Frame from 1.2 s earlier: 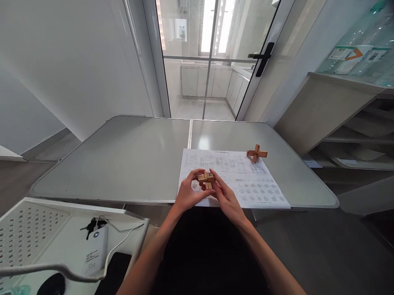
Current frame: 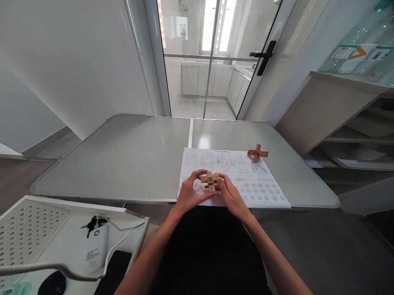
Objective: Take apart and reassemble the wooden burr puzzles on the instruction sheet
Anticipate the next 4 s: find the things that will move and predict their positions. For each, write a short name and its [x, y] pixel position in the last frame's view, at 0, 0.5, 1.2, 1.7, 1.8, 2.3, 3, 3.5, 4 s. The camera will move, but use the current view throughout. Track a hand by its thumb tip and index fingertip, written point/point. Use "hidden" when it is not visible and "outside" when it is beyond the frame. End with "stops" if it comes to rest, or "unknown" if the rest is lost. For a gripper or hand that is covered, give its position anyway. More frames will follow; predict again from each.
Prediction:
light wooden burr puzzle: [210, 182] [210, 183] [238, 169] [260, 163] stops
left hand: [217, 194]/[207, 172] [215, 197]/[209, 173] [212, 184]/[205, 165] [208, 181]/[207, 170] [206, 180]/[205, 168] [180, 168]/[173, 159] [180, 168]/[174, 157] [178, 170]/[174, 160] [178, 172]/[174, 161]
right hand: [219, 179]/[211, 176] [216, 181]/[223, 193] [242, 167]/[244, 181] [264, 161]/[264, 173] [265, 162]/[264, 176] [246, 176]/[251, 186] [243, 179]/[247, 187] stops

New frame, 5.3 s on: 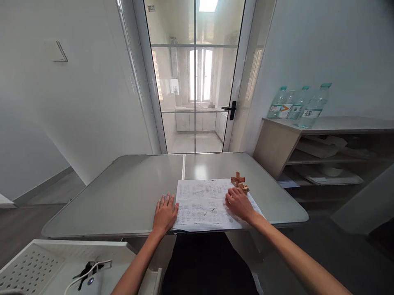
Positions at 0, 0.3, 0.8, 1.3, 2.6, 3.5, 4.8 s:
brown wooden cross puzzle: [238, 179] [238, 179] [237, 176] [236, 179] [208, 198] [208, 204] [207, 202]
left hand: [177, 204]/[174, 196] [177, 204]/[173, 196] [177, 205]/[173, 196] [177, 205]/[174, 197] [198, 207]/[195, 190] [216, 225]/[210, 195] [214, 221]/[209, 194]
right hand: [228, 198]/[228, 200] [233, 188]/[230, 184] [232, 190]/[232, 185] [235, 189]/[231, 186] [223, 207]/[215, 200] [214, 207]/[211, 206] [221, 199]/[216, 203]

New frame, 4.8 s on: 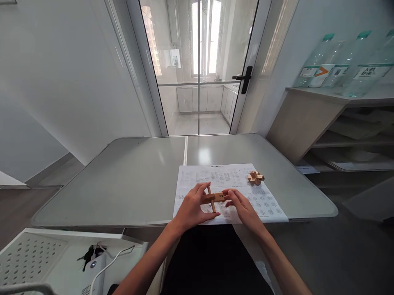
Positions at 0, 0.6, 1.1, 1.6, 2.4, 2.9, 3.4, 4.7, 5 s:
brown notched wooden piece: hidden hidden hidden hidden hidden [207, 177] [184, 176] stops
left hand: [220, 216]/[214, 185] [221, 220]/[216, 189] [218, 221]/[213, 188] [215, 211]/[207, 183] [212, 188]/[209, 182] [206, 173]/[204, 172] [192, 182]/[181, 169] [211, 217]/[209, 187] [190, 196]/[181, 174]
right hand: [229, 191]/[222, 195] [222, 196]/[220, 203] [222, 196]/[220, 202] [226, 196]/[222, 199] [225, 195]/[221, 198] [225, 192]/[221, 196] [230, 192]/[225, 195] [222, 194]/[220, 201] [243, 183]/[242, 191]

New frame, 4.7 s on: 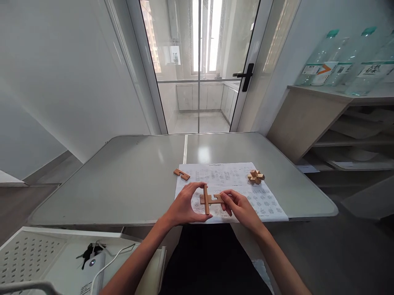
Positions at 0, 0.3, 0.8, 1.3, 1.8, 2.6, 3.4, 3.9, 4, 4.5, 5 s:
brown notched wooden piece: hidden [236, 187] [197, 171] [185, 169] stops
left hand: [211, 217]/[209, 186] [190, 195]/[180, 173] [186, 182]/[174, 174] [186, 182]/[173, 173] [175, 187]/[171, 179] [173, 190]/[174, 188] stops
right hand: [222, 193]/[220, 200] [244, 182]/[242, 191] [204, 171]/[204, 173] [190, 169]/[190, 170] [212, 181]/[211, 185] [223, 192]/[221, 196] [224, 192]/[221, 196] [224, 192]/[221, 196] [224, 192]/[221, 196] [224, 192]/[222, 195] [247, 181]/[246, 180]

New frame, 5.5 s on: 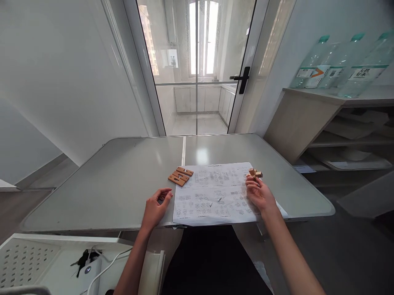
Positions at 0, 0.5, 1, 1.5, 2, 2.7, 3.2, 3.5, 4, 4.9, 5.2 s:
light wooden burr puzzle: [254, 175] [250, 179] [214, 192] [206, 202] [208, 206] [211, 209] [210, 210] [209, 206] [207, 202] [205, 198] [209, 197]
left hand: [172, 193]/[172, 191] [172, 193]/[172, 191] [189, 194]/[191, 189] [211, 214]/[209, 191] [209, 207]/[213, 200] [207, 199]/[212, 216] [206, 198]/[216, 205] [205, 190]/[215, 205] [204, 190]/[206, 206] [205, 194]/[205, 194] [210, 197]/[212, 195]
right hand: [252, 177]/[254, 173] [246, 179]/[246, 181] [218, 196]/[213, 205] [214, 204]/[211, 215] [212, 208]/[211, 208] [216, 209]/[211, 208] [215, 206]/[211, 207] [213, 205]/[210, 201] [213, 203]/[212, 194] [224, 194]/[222, 193] [215, 201]/[213, 207]

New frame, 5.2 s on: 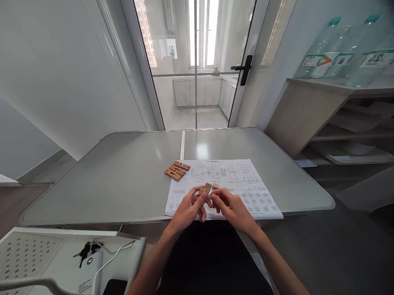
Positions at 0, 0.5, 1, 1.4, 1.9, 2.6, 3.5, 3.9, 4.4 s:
light wooden burr puzzle: [206, 192] [208, 191] [214, 188] [214, 189] [215, 190] [170, 186] stops
left hand: [207, 192]/[209, 189] [203, 191]/[203, 183] [205, 191]/[201, 186] [216, 198]/[210, 185] [223, 198]/[213, 181] [178, 187]/[167, 180] [163, 186]/[161, 185] [164, 187]/[164, 189] [165, 187]/[164, 189]
right hand: [212, 196]/[210, 201] [222, 190]/[219, 194] [230, 185]/[230, 186] [221, 189]/[221, 189] [224, 188]/[221, 192] [224, 188]/[221, 192] [224, 190]/[221, 192] stops

